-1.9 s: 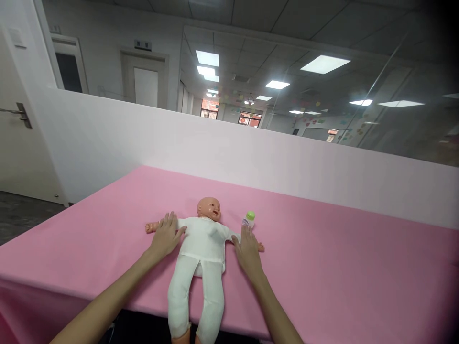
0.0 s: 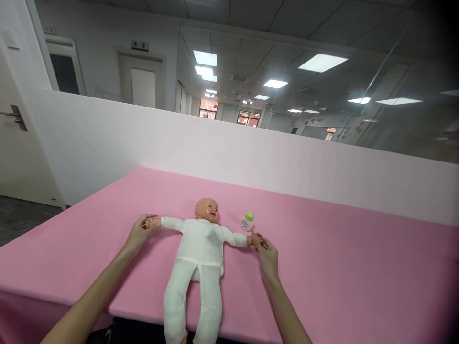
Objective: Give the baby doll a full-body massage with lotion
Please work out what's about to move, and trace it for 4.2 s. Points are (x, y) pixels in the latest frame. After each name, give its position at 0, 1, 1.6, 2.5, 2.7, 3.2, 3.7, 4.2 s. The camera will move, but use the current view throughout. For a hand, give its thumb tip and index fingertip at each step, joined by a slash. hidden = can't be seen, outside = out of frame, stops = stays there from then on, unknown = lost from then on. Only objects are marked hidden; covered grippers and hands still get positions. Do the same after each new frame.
left hand: (160, 221)/(157, 216) (195, 202)/(189, 205) (176, 255)/(181, 256) (191, 207)/(189, 212) (190, 207)/(188, 212) (183, 227)/(185, 220) (173, 257)/(181, 251) (190, 204)/(189, 208)
right hand: (254, 236)/(256, 234) (221, 211)/(222, 213) (232, 265)/(225, 261) (222, 212)/(222, 219) (222, 213)/(223, 220) (225, 227)/(224, 222) (230, 256)/(224, 252) (228, 212)/(224, 215)

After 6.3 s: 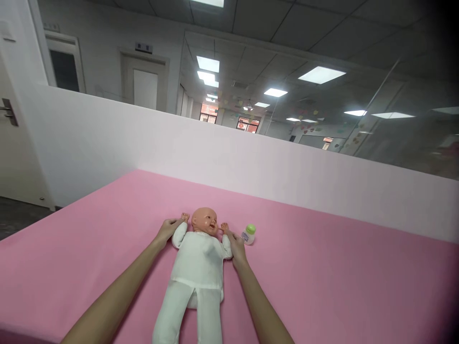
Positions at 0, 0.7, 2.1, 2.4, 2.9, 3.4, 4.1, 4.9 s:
left hand: (186, 218)/(181, 228) (159, 279)/(170, 269) (171, 244)/(172, 239) (164, 281)/(169, 273) (148, 233)/(145, 234) (162, 225)/(159, 218) (232, 218)/(242, 226) unknown
right hand: (227, 229)/(223, 232) (234, 292)/(228, 283) (232, 251)/(229, 239) (230, 294)/(227, 286) (255, 256)/(258, 252) (258, 250)/(262, 245) (253, 240)/(247, 224) (222, 237)/(228, 217)

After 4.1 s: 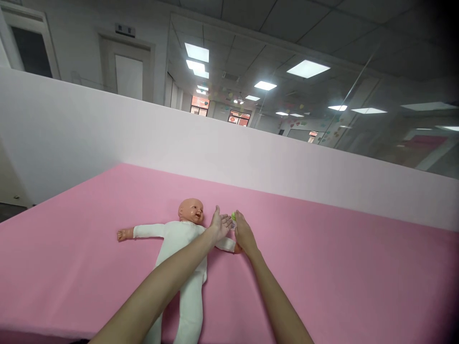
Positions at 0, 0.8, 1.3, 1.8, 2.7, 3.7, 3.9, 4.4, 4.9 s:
right hand: (238, 226)/(233, 212) (206, 222)/(213, 204) (169, 235)/(185, 208) (181, 229)/(190, 208) (195, 246)/(202, 232) (193, 240)/(200, 226) (197, 247)/(205, 234) (185, 257)/(184, 236) (194, 240)/(201, 227)

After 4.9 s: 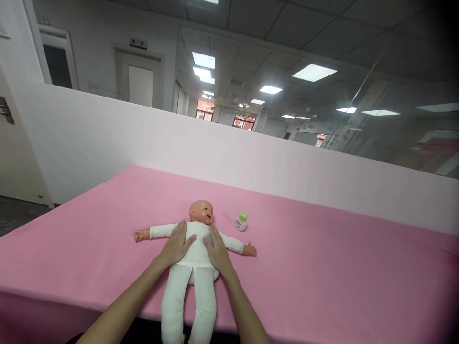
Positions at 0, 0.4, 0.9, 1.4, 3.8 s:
left hand: (196, 235)/(187, 221) (189, 257)/(183, 238) (203, 240)/(197, 225) (186, 250)/(183, 232) (151, 318)/(156, 301)
right hand: (205, 237)/(211, 226) (207, 254)/(211, 239) (198, 240)/(203, 225) (209, 248)/(214, 235) (231, 228)/(232, 227)

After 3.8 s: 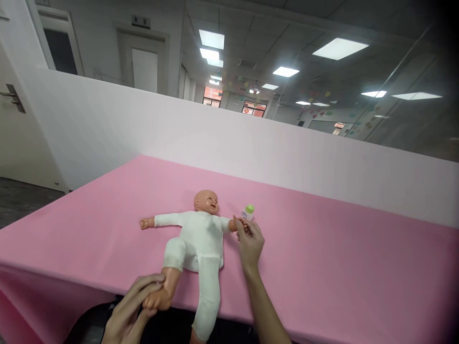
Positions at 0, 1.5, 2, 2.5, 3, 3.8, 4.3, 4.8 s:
left hand: (154, 304)/(160, 288) (169, 259)/(174, 254) (176, 240)/(181, 235) (116, 305)/(129, 299) (180, 250)/(185, 245) (124, 306)/(139, 300) (186, 260)/(192, 255) (132, 300)/(146, 295)
right hand: (238, 220)/(238, 219) (231, 211)/(231, 217) (238, 204)/(237, 214) (255, 220)/(258, 227) (217, 215)/(219, 221) (253, 223)/(254, 234) (217, 217)/(219, 224) (253, 217)/(254, 224)

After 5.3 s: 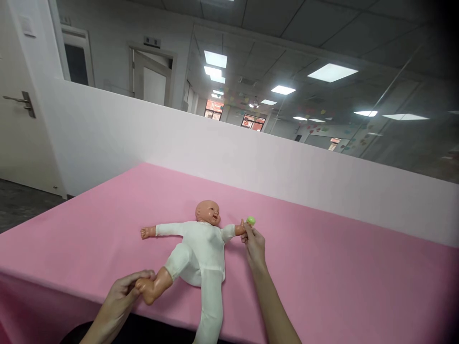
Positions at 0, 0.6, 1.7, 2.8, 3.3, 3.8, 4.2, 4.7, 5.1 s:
baby doll in white outfit: (202, 253) (202, 253) (201, 253) (202, 254) (202, 254) (201, 255) (202, 253) (205, 237) (205, 238)
left hand: (141, 283)/(149, 276) (155, 275)/(162, 268) (170, 264)/(175, 258) (170, 274)/(175, 267) unknown
right hand: (244, 222)/(242, 229) (244, 221)/(242, 229) (234, 220)/(234, 229) (233, 224)/(232, 232) (253, 242)/(255, 251) (226, 249)/(229, 240) (213, 240)/(220, 230) (217, 228)/(222, 222) (213, 329)/(210, 306)

